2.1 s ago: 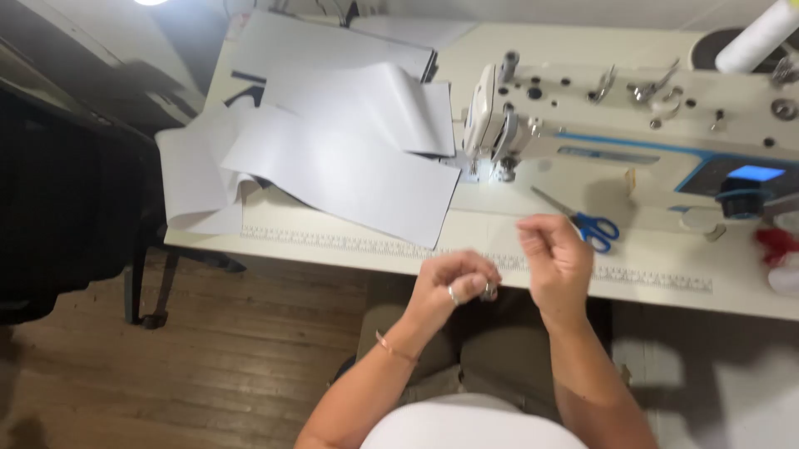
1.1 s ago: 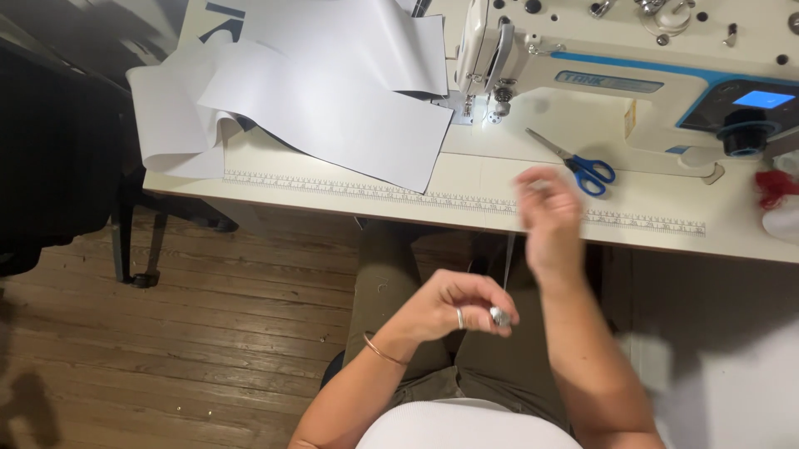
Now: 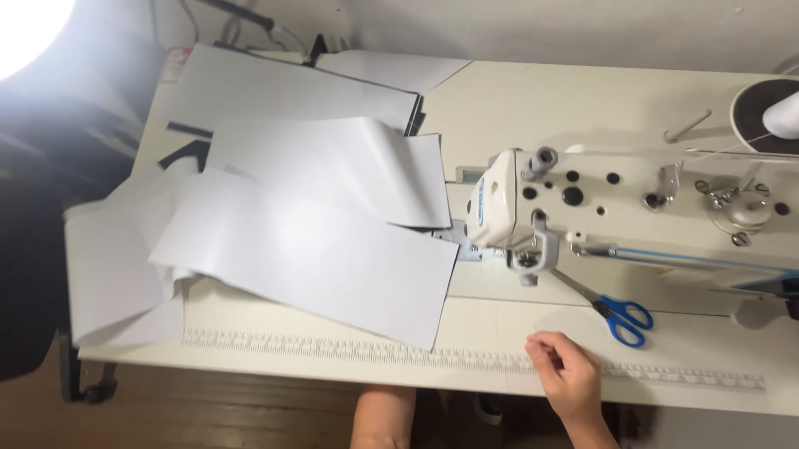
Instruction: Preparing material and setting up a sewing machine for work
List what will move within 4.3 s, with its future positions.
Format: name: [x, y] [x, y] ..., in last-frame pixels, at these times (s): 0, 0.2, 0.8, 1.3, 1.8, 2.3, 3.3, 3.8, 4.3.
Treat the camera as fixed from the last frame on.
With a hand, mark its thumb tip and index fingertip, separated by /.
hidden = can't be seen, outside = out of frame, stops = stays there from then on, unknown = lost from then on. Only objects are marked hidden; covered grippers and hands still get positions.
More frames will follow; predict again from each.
blue-handled scissors: [604, 307] [604, 307] [604, 307] [604, 307] [604, 307] [604, 307] [548, 384] [556, 394] [587, 366]
left hand: [414, 273]/[415, 258] [410, 289]/[413, 277] [385, 346]/[392, 339] [411, 339]/[415, 334] [398, 420]/[397, 405] [497, 392]/[493, 387] [533, 333]/[536, 333] [527, 325]/[529, 327] [523, 329]/[524, 325]
right hand: [531, 345]/[530, 345] [534, 341]/[534, 342] [531, 345]/[532, 344] [529, 341]/[531, 340] [466, 311]/[462, 318] [589, 374]/[585, 372] [577, 433]/[555, 386] outside/[567, 404] [591, 409]/[598, 382]

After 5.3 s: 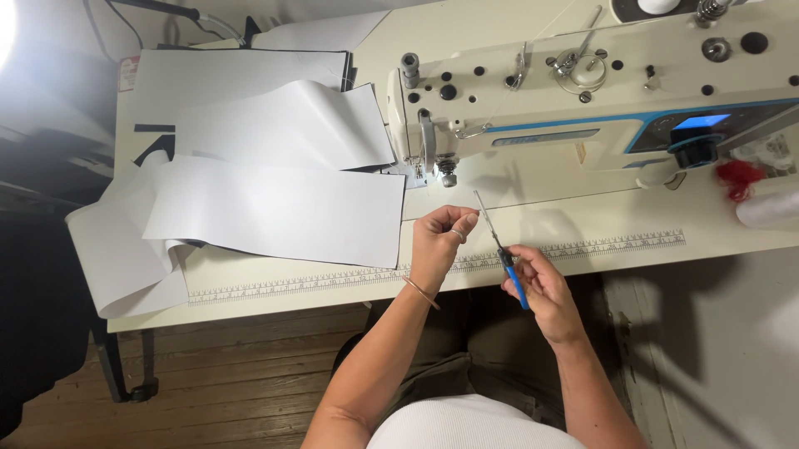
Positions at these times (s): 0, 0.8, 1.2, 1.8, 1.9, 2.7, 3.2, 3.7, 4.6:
blue-handled scissors: [503, 253] [498, 264] [499, 262] [504, 262] [506, 263] [551, 202] [555, 188] stops
left hand: [478, 217]/[477, 214] [469, 211]/[473, 213] [475, 216]/[476, 219] [483, 225]/[483, 222] [485, 226]/[485, 222] [457, 264]/[461, 266] [423, 261]/[428, 261] [433, 266]/[432, 262] [426, 250]/[428, 254]
right hand: [506, 283]/[507, 254] [500, 291]/[500, 262] [499, 292]/[501, 259] [503, 292]/[503, 259] [506, 292]/[508, 262] [559, 234]/[556, 223] [461, 221]/[464, 196] [429, 238]/[424, 238] [418, 261]/[407, 249]

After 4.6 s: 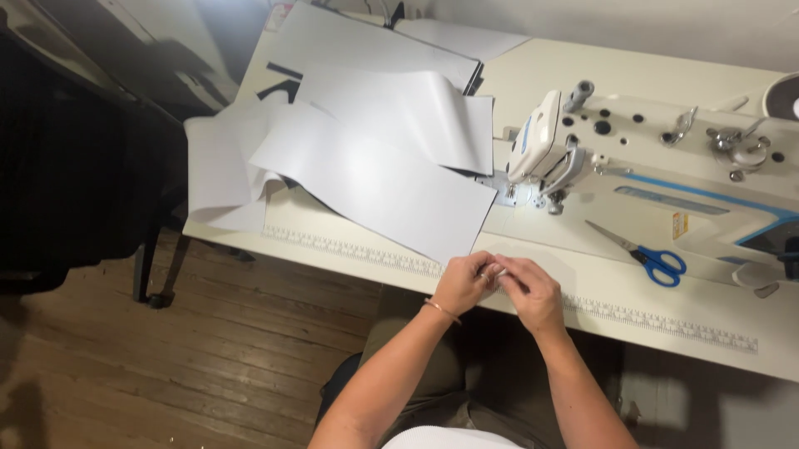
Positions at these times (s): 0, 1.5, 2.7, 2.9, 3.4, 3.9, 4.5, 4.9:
left hand: [501, 266]/[499, 271] [501, 271]/[500, 275] [503, 288]/[502, 294] [501, 283]/[499, 289] stops
right hand: [495, 274]/[492, 258] [533, 269]/[527, 281] [503, 288]/[503, 290] [512, 279]/[513, 287] [502, 282]/[501, 281] [515, 284]/[520, 265] [510, 278]/[508, 282] [538, 268]/[536, 271]

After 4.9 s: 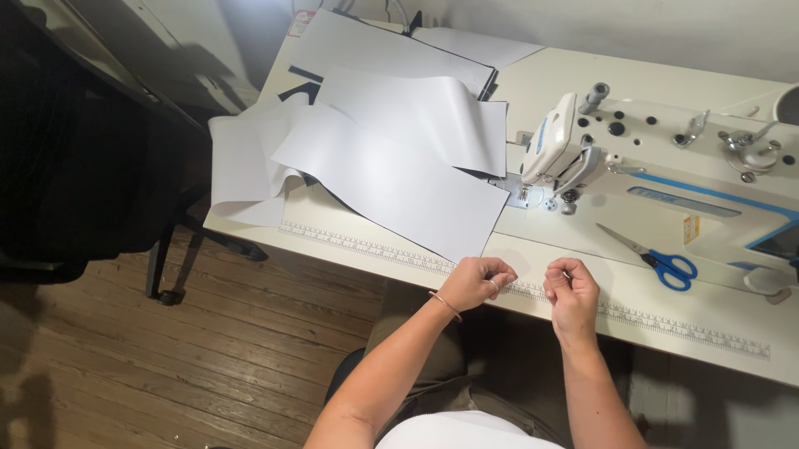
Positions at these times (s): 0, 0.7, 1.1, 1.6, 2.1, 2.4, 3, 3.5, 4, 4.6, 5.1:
blue-handled scissors: [650, 257] [650, 257] [650, 257] [650, 257] [650, 257] [653, 271] [573, 288] [550, 273] [603, 258] stops
white fabric panel: [392, 181] [392, 181] [392, 181] [385, 193] [368, 212] [388, 217] stops
left hand: [511, 279]/[512, 281] [527, 307]/[530, 310] [524, 312]/[530, 314] [474, 273]/[479, 247] [478, 266]/[474, 240] [497, 270]/[508, 255] [488, 265]/[509, 235] [494, 273]/[508, 225] [488, 262]/[496, 249] [498, 265]/[493, 257] [495, 260]/[491, 258]
right hand: [552, 266]/[549, 268] [544, 268]/[542, 263] [535, 250]/[530, 253] [633, 266]/[630, 254] [669, 285]/[661, 261] [664, 297]/[664, 302] [590, 312]/[570, 288] [567, 290]/[545, 269] [551, 276]/[550, 269] [533, 261]/[533, 265] [501, 270]/[506, 255]

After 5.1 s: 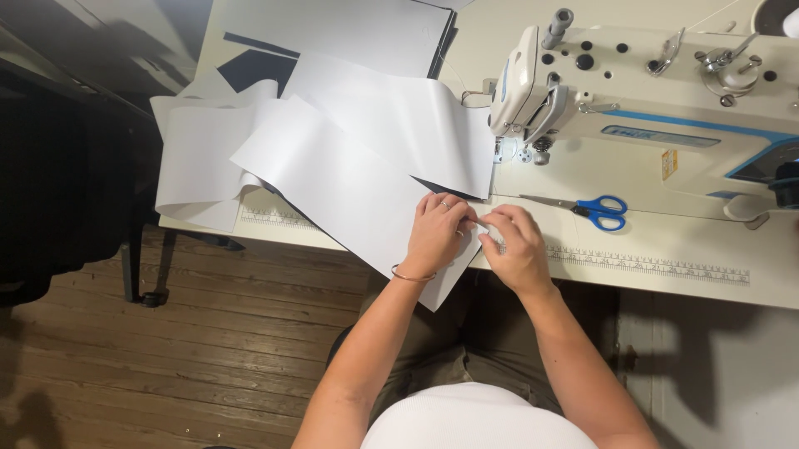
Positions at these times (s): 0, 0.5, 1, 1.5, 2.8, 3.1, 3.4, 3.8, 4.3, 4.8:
white fabric panel: [356, 197] [361, 209] [422, 219] [419, 213] [593, 273] [647, 291] [534, 314] [391, 245] [150, 16] [260, 46]
left hand: [473, 223]/[469, 221] [421, 218]/[424, 203] [303, 227]/[288, 218] [331, 209]/[320, 211] [486, 280]/[492, 270] [496, 330]/[489, 243] [456, 352]/[450, 295] [332, 227]/[333, 206] [151, 53]/[100, 15] [240, 77]/[224, 68]
right hand: [479, 234]/[482, 218] [475, 232]/[480, 210] [543, 217]/[540, 216] [538, 221]/[538, 221] unknown

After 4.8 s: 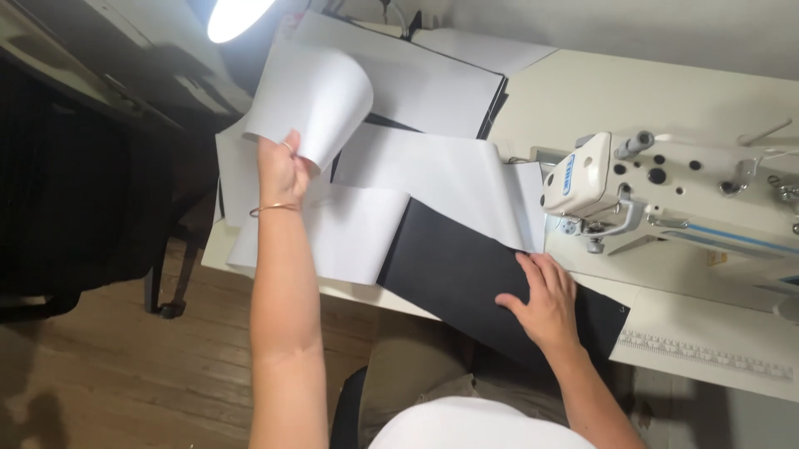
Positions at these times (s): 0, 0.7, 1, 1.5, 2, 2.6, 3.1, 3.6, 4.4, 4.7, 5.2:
white fabric panel: [312, 100] [325, 168] stops
white fabric panel: [443, 175] [443, 175] [443, 175] [443, 175] [456, 206] [437, 254] [438, 254] [444, 252] [533, 279] [530, 291] [592, 319]
black and white fabric strip: [395, 241] [424, 299] [501, 420] [474, 398] stops
left hand: [292, 130]/[276, 119] [411, 260]/[408, 221] [470, 375]/[485, 350] [467, 354]/[482, 344] [502, 269]/[499, 247] [457, 334]/[452, 327] [454, 326]/[457, 317] [462, 328]/[465, 318] [563, 369]/[574, 366] [527, 361]/[555, 353] [464, 277]/[446, 249]
right hand: [498, 293]/[518, 255] [558, 329]/[549, 315] [638, 390]/[628, 366] [591, 398]/[581, 379] [542, 294]/[548, 278] [528, 267]/[527, 259] [604, 279]/[612, 275] [512, 269]/[522, 265] [637, 289]/[592, 267] [585, 326]/[589, 305] [633, 347]/[634, 329]

